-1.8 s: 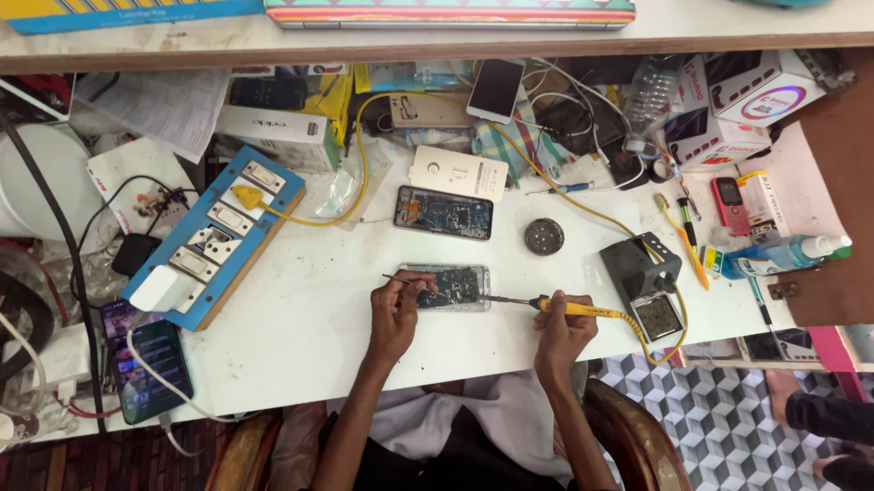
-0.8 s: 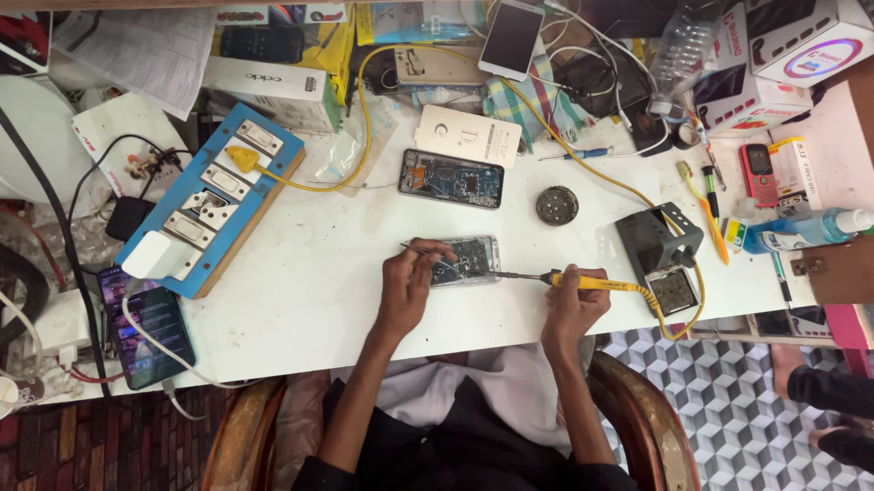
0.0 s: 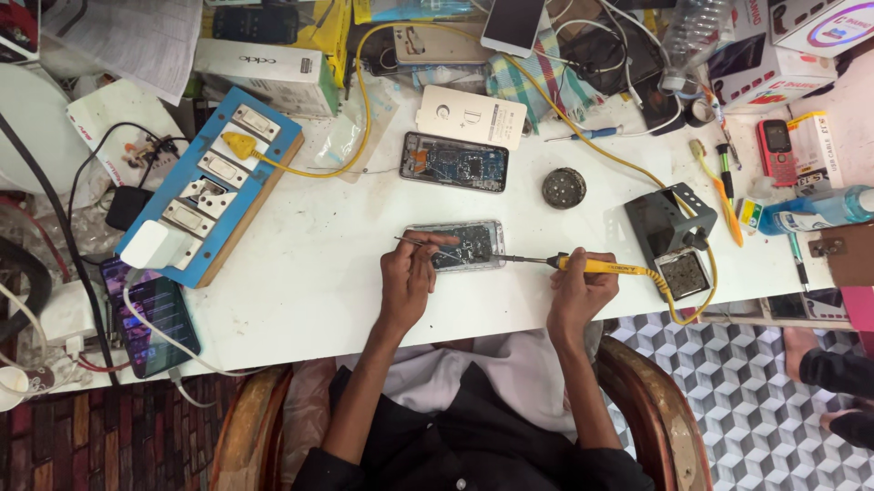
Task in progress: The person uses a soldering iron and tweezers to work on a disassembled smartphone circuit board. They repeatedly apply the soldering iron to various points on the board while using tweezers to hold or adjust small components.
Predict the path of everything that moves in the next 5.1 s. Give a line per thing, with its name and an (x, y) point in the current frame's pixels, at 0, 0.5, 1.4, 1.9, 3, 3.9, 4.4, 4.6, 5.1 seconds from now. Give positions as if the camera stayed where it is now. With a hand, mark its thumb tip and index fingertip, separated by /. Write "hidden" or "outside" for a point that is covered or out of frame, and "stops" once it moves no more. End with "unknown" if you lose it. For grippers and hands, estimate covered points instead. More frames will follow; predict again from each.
yellow soldering iron: (572, 263) (572, 265) (655, 222) (646, 189) (644, 157) (641, 160) (638, 169) (639, 173) (645, 180)
right hand: (581, 244)/(579, 255) (581, 245)/(579, 256) (677, 195)/(667, 209) (656, 163)/(655, 171) (648, 134)/(649, 148) (643, 139)/(646, 148) (641, 147)/(645, 160) (643, 154)/(648, 157) (650, 158)/(651, 170)

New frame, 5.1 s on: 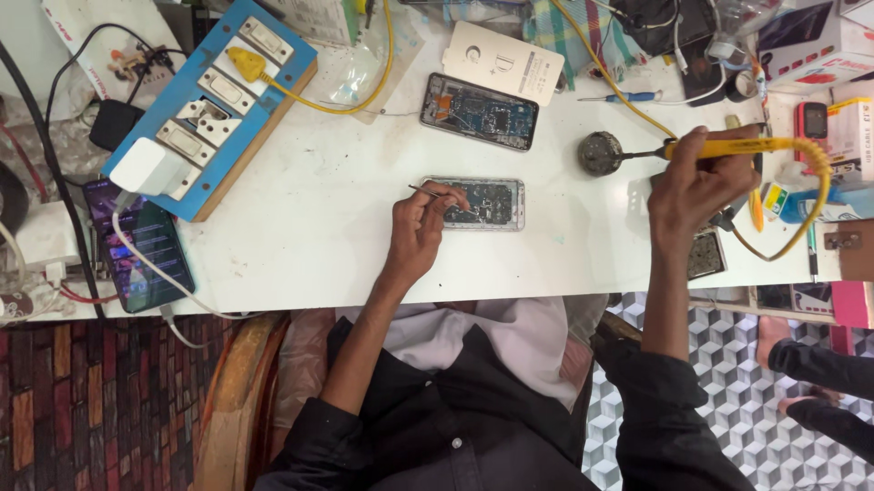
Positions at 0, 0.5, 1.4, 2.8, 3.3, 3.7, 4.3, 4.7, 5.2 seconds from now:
yellow soldering iron: (688, 150) (698, 143) (683, 134) (629, 222) (595, 237) stops
right hand: (699, 126)/(696, 139) (713, 116)/(712, 124) (697, 101)/(691, 120) (655, 198)/(646, 211) (618, 213)/(609, 223) (611, 217)/(604, 228) stops

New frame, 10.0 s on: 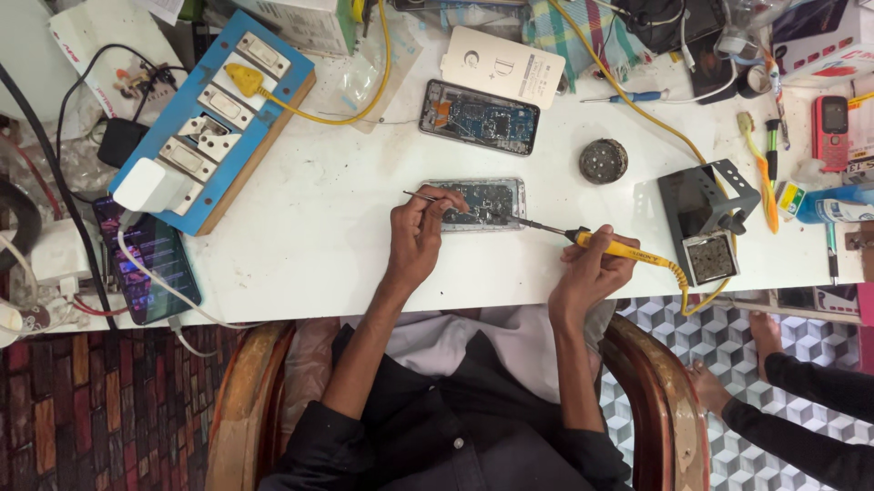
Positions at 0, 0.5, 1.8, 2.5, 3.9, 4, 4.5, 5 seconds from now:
thin metal tweezers: (434, 200) (433, 202) (433, 203) (432, 201) (417, 183) (422, 185) (430, 192) (431, 196)
left hand: (446, 197)/(458, 205) (440, 196)/(452, 203) (443, 199)/(455, 206) (438, 195)/(450, 200) (419, 173)/(436, 176) (424, 174)/(441, 178) (435, 190)/(447, 192) (436, 191)/(449, 199)

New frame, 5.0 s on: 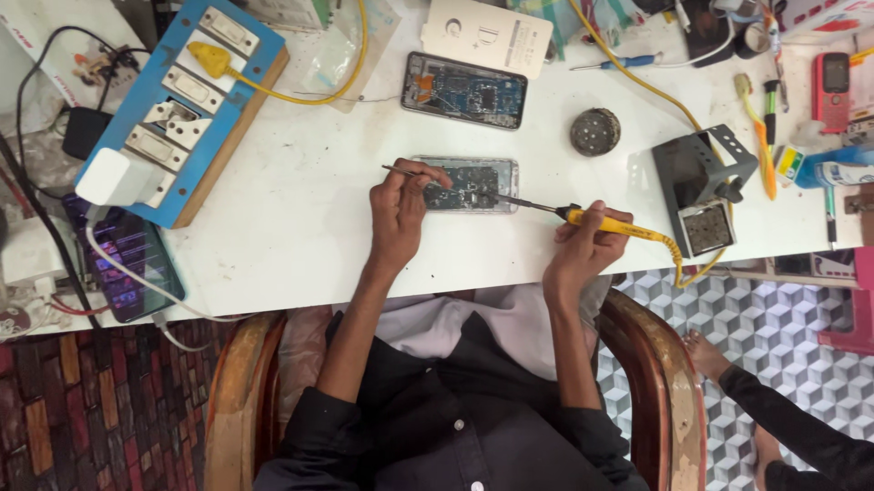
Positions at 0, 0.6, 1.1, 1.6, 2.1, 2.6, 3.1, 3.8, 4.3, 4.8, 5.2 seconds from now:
yellow soldering iron: (584, 220) (584, 216) (581, 215) (582, 211) (585, 212) (599, 218) (600, 211) (600, 219) (569, 215) (556, 213) (555, 212)
thin metal tweezers: (417, 176) (416, 175) (413, 172) (415, 173) (417, 173) (402, 174) (377, 172) (386, 175) stops
left hand: (421, 171)/(435, 179) (421, 168)/(435, 180) (421, 168)/(435, 178) (422, 168)/(434, 179) (424, 169)/(438, 181) (404, 166)/(422, 173) (379, 167)/(396, 168) (385, 168)/(403, 173) stops
right hand: (605, 201)/(595, 213) (598, 199)/(591, 213) (596, 197)/(592, 206) (596, 193)/(588, 206) (602, 195)/(590, 207) (623, 200)/(613, 203) (628, 206)/(606, 201) (611, 207)/(607, 223) (580, 200)/(568, 213) (564, 198)/(561, 212) (563, 199)/(559, 212)

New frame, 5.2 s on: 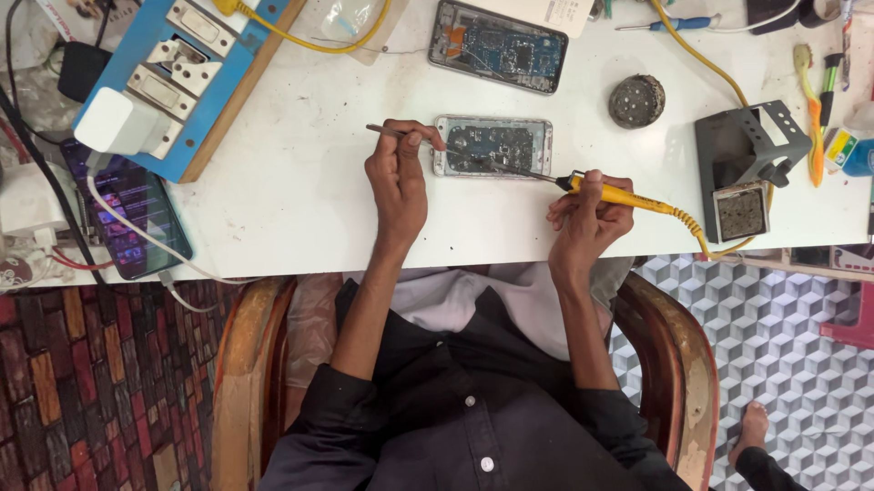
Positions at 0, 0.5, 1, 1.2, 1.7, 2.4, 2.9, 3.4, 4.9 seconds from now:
yellow soldering iron: (587, 187) (588, 191) (587, 192) (588, 192) (589, 194) (586, 195) (588, 193) (585, 205) (556, 234)
right hand: (597, 173)/(591, 187) (597, 177)/(591, 189) (598, 178)/(592, 188) (598, 181)/(593, 191) (601, 180)/(596, 190) (600, 182)/(595, 190) (600, 180)/(597, 186) (591, 198)/(605, 197) (556, 235)/(574, 224)

